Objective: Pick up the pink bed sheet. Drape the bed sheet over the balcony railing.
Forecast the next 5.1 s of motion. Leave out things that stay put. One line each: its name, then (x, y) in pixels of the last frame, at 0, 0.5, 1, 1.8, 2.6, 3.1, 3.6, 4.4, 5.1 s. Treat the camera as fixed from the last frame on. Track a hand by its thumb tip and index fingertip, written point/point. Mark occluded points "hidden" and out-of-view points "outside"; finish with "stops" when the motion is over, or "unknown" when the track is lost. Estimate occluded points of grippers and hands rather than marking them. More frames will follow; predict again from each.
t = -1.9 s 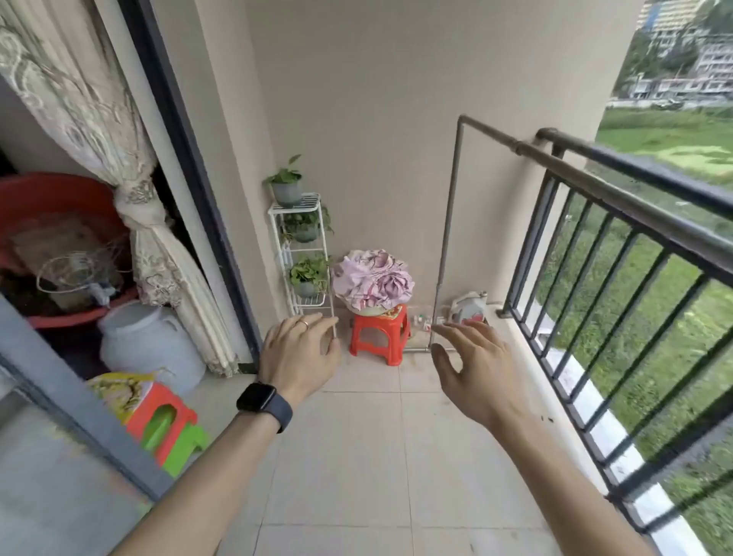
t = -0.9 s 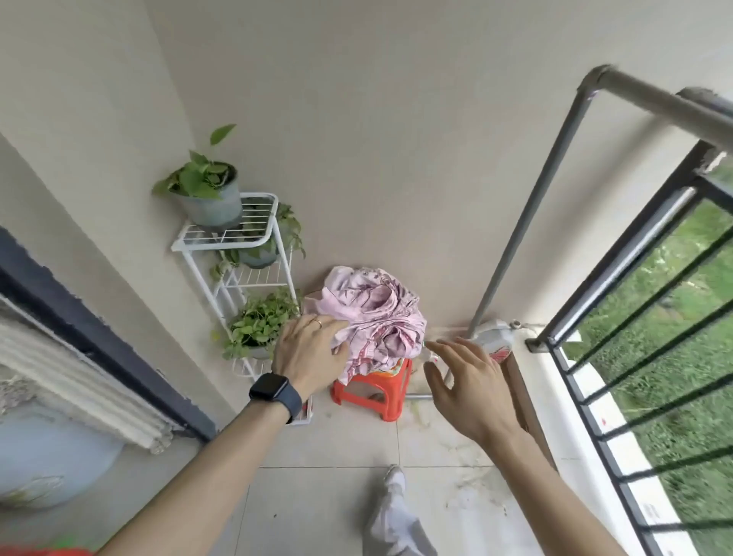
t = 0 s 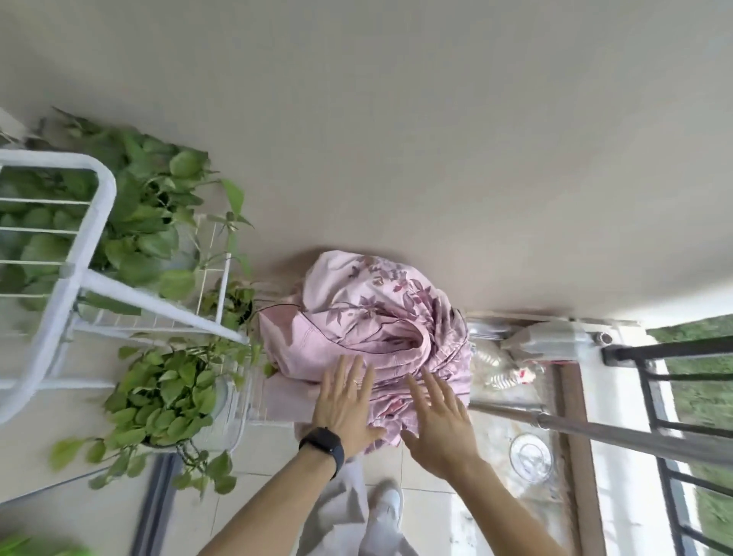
pink patterned bed sheet: (366, 335) (364, 343) (428, 341) hidden hidden hidden hidden hidden hidden
left hand: (390, 422)/(368, 357) (360, 380)/(369, 365) unknown
right hand: (400, 422)/(411, 366) (415, 401)/(411, 355) unknown

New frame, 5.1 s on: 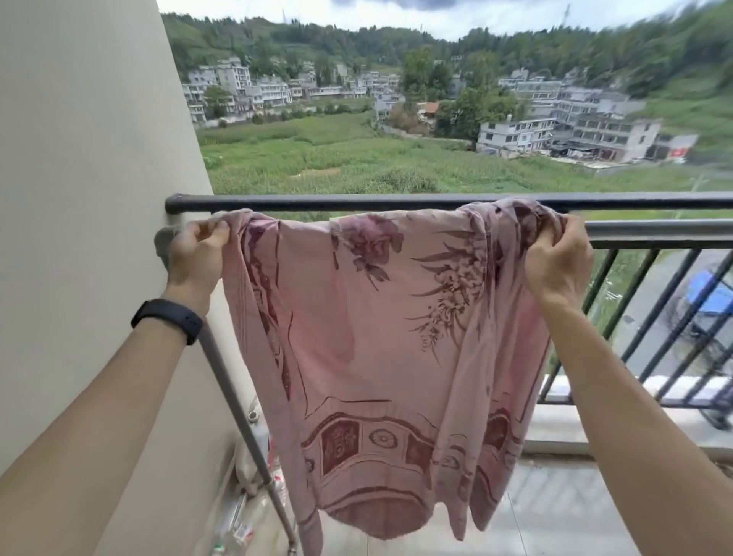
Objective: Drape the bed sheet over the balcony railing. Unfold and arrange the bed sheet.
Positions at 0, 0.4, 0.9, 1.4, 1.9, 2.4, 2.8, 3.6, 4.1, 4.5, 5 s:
pink patterned bed sheet: (384, 355) (399, 346) (405, 356) (401, 321) (340, 312) (371, 330) (367, 339) (341, 340) (298, 331) (295, 315) (291, 299)
left hand: (226, 221)/(231, 228) (212, 229)/(213, 232) (234, 253)/(225, 257) (249, 288)/(245, 291) (149, 229)/(158, 232) (176, 248)/(174, 252) (184, 252)/(191, 274) (172, 263)/(173, 258) (206, 323)/(213, 322) (149, 234)/(164, 230) (169, 233)/(171, 239)
right hand: (552, 225)/(547, 230) (615, 240)/(611, 240) (441, 306)/(453, 273) (260, 238)/(272, 200) (351, 223)/(364, 230) (248, 247)/(278, 227) (337, 261)/(346, 224) (246, 251)/(251, 225) (165, 236)/(184, 246) (196, 201)/(200, 212) (179, 203)/(174, 200)

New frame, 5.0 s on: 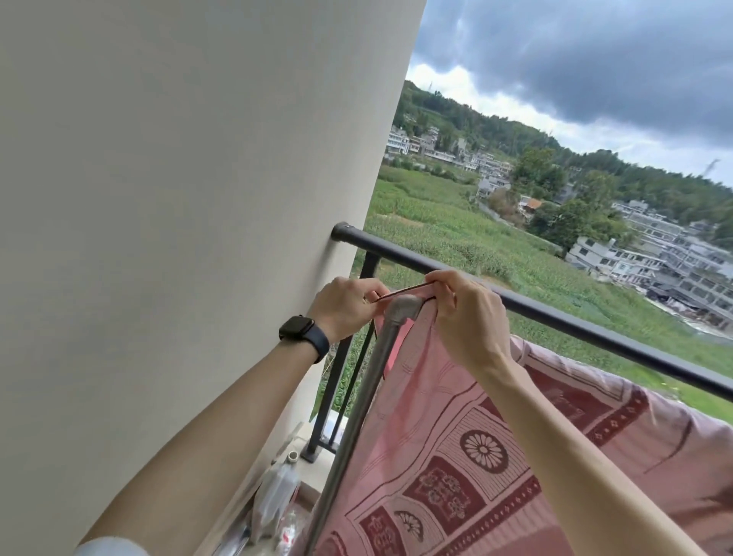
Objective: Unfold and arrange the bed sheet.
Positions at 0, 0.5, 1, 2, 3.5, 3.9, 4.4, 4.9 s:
pink patterned bed sheet: (538, 453) (528, 462) (529, 470) (508, 481) (485, 492) (526, 502) (585, 518) outside
left hand: (401, 298)/(389, 298) (358, 337)/(351, 337) (336, 338)/(302, 346) (273, 395)/(270, 409) (274, 422)/(270, 393) (384, 334)/(378, 315) (473, 325)/(463, 312) (477, 318)/(460, 313)
right hand: (442, 280)/(431, 272) (420, 278)/(412, 269) (429, 311)/(446, 326) (391, 428)/(386, 434) (309, 513)/(336, 468) (420, 360)/(431, 335) (591, 375)/(602, 390) (531, 362)/(540, 345)

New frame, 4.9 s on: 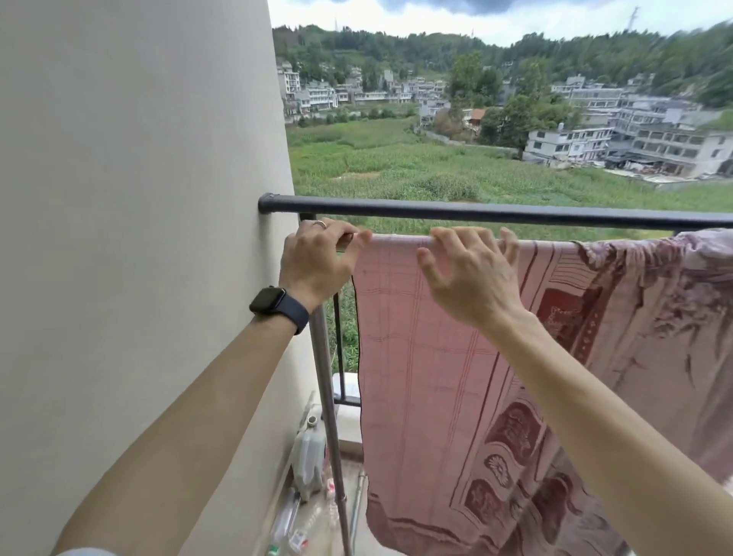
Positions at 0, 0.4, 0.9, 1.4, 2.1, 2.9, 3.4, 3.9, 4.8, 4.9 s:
pink patterned bed sheet: (550, 390) (544, 396) (553, 382) (549, 390) (480, 364) (507, 370) (555, 357) (628, 367) (655, 384) (649, 379)
left hand: (366, 229)/(358, 232) (394, 254)/(383, 252) (383, 300)/(376, 281) (380, 316)/(374, 319) (294, 309)/(290, 306) (280, 235)/(266, 229) (504, 255)/(490, 240) (495, 232)/(459, 241) (590, 238)/(562, 235) (673, 250)/(647, 238)
right hand: (421, 250)/(433, 234) (462, 256)/(454, 237) (389, 263)/(419, 233) (430, 242)/(440, 227) (320, 230)/(327, 232) (392, 246)/(414, 239) (660, 250)/(674, 232) outside outside outside

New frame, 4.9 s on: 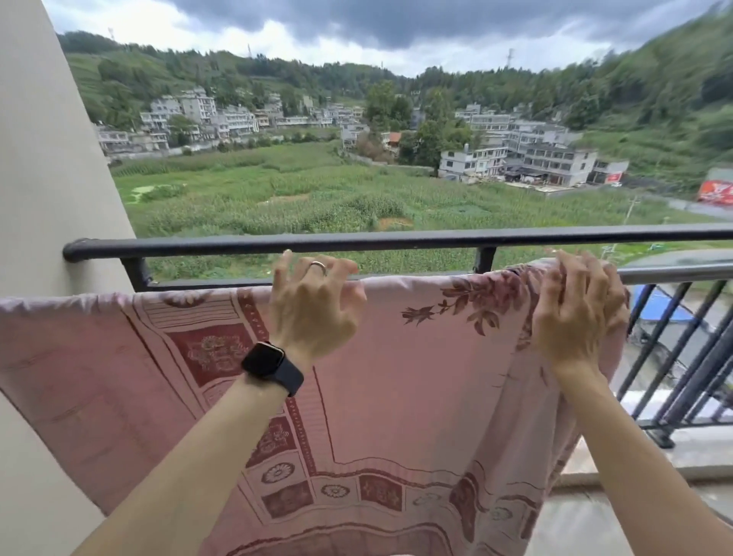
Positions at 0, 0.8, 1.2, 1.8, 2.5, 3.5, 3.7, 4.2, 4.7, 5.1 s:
pink patterned bed sheet: (349, 407) (514, 385) (539, 389) (609, 387) outside outside outside outside (665, 352) (575, 356)
left hand: (353, 284)/(346, 272) (451, 267)/(431, 280) (588, 275)/(540, 277) (693, 270)/(640, 253) outside outside outside outside (651, 260)/(629, 260) (566, 250)/(548, 226)
right hand: (553, 271)/(555, 255) (679, 263)/(690, 263) (711, 246)/(701, 253) outside outside outside outside outside (664, 209)/(648, 202) (563, 214)/(545, 212)

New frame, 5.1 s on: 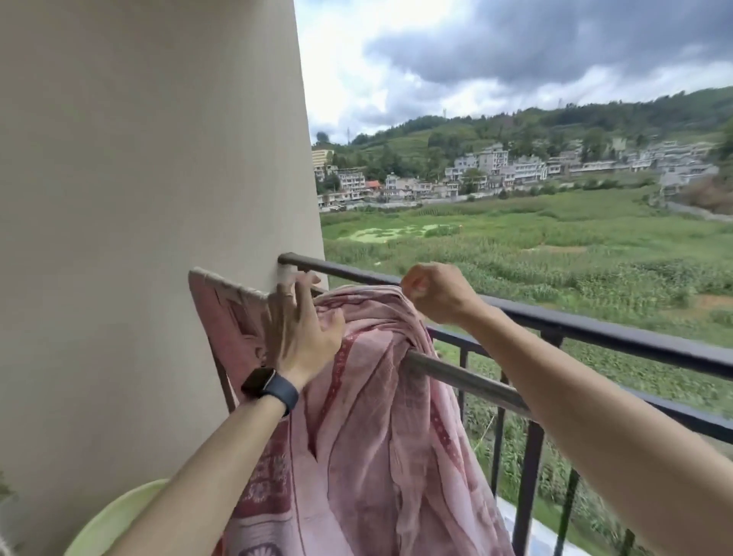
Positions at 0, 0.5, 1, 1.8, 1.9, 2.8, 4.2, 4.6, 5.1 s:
pink patterned bed sheet: (344, 413) (326, 424) (316, 405) (315, 401) (314, 397) (324, 425) outside hidden hidden
left hand: (341, 311)/(319, 285) (348, 333)/(349, 337) (310, 321)/(302, 321) (309, 281)/(309, 297) (328, 330)/(294, 296) (350, 321)/(338, 325) outside unknown
right hand: (406, 287)/(400, 283) (383, 320)/(398, 327) (362, 294)/(372, 304) (350, 283)/(361, 300) (345, 285)/(364, 303) (413, 328)/(416, 314) outside unknown

